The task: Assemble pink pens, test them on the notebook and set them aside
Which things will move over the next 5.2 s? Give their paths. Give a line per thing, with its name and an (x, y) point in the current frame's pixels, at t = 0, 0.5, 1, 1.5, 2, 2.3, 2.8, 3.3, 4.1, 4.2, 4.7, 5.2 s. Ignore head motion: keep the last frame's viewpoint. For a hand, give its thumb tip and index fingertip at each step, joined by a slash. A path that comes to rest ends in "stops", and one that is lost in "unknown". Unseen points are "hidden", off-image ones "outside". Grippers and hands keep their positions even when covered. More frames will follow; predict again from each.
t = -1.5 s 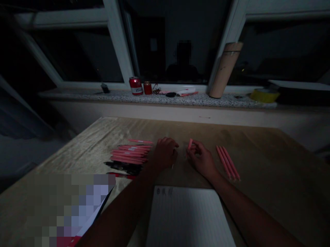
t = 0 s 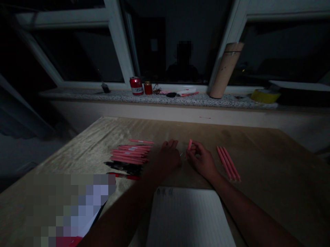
pink pen barrel: (190, 147) (190, 147) (186, 149) stops
white pen refill: (180, 154) (180, 148) (172, 138) (175, 137) (180, 138) (182, 139) stops
left hand: (179, 158)/(178, 155) (180, 153)/(178, 149) (172, 135)/(173, 142) (174, 134)/(176, 137) (181, 139)/(180, 146) (185, 142)/(182, 149) (186, 143)/(184, 148) (185, 143)/(183, 149) (168, 149)/(170, 148) (170, 149)/(171, 148) (175, 150)/(172, 153) (174, 150)/(169, 154)
right hand: (189, 151)/(189, 144) (189, 151)/(190, 143) (187, 154)/(184, 146) (185, 158)/(181, 150) (186, 158)/(182, 149) (186, 157)/(182, 148) stops

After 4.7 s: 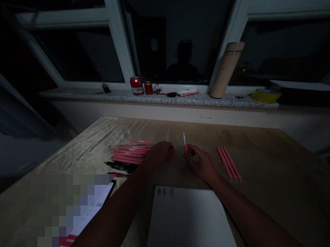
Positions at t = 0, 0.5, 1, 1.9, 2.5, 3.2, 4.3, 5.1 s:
left hand: (175, 150)/(172, 153) (174, 150)/(170, 154) (169, 152)/(167, 152) (180, 138)/(180, 137) (178, 131)/(178, 130) (179, 133)/(179, 131) (183, 137)/(182, 136) (183, 144)/(185, 145)

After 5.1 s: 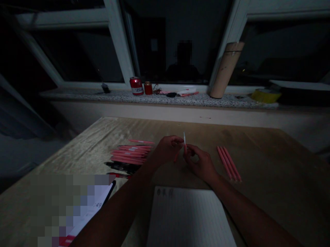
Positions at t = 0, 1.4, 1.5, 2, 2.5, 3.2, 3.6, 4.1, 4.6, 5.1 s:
pink pen tip section: (176, 157) (176, 135) (174, 132) (171, 127) (175, 129) (183, 136) stops
left hand: (183, 144)/(185, 145) (177, 136)/(178, 141) (175, 132)/(176, 135) (173, 127)/(173, 128) (176, 130)/(176, 129) (184, 139)/(184, 137) (185, 139)/(185, 137) (185, 141)/(185, 138) stops

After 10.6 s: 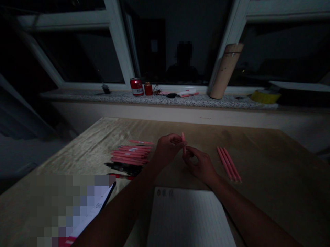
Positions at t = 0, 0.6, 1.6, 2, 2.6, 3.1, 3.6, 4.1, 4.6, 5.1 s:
pink pen barrel: (185, 150) (185, 150) (185, 150) (184, 149) (198, 144) (194, 152) (193, 156) stops
pink pen tip section: (183, 138) (184, 138) (183, 138) (180, 138) (188, 149) (188, 168) (192, 174) stops
left hand: (186, 143)/(184, 142) (187, 144)/(185, 145) (186, 144)/(184, 147) (185, 141)/(184, 143) (185, 151)/(183, 153) (193, 162)/(192, 163) (195, 167)/(193, 168) stops
right hand: (187, 158)/(183, 149) (187, 157)/(183, 149) (186, 158)/(183, 150) (186, 156)/(183, 149) (197, 145)/(198, 145) (197, 145)/(196, 142) (194, 147)/(194, 141) stops

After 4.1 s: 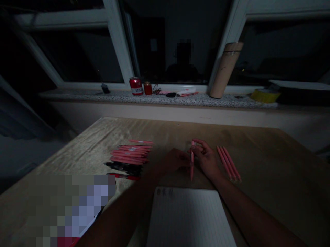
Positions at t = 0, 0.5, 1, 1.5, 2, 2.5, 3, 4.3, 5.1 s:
pink pen barrel: (192, 156) (192, 156) (192, 156) (192, 155) (190, 153) (200, 161) (207, 179) (204, 184) (205, 182)
pink pen tip section: (191, 174) (192, 174) (191, 174) (191, 174) (190, 170) (181, 175) hidden hidden hidden
left hand: (194, 165)/(192, 167) (194, 166)/(192, 167) (194, 166)/(192, 167) (194, 165)/(192, 167) (192, 163)/(190, 162) (191, 163)/(189, 160) (190, 171)/(191, 167) (189, 168)/(190, 167) (189, 168)/(190, 166)
right hand: (193, 146)/(193, 142) (194, 147)/(193, 139) (193, 146)/(192, 141) (193, 147)/(192, 140) (189, 150)/(190, 153) (190, 156)/(195, 163) (181, 182)/(191, 186) (181, 185)/(191, 190) (182, 184)/(193, 189)

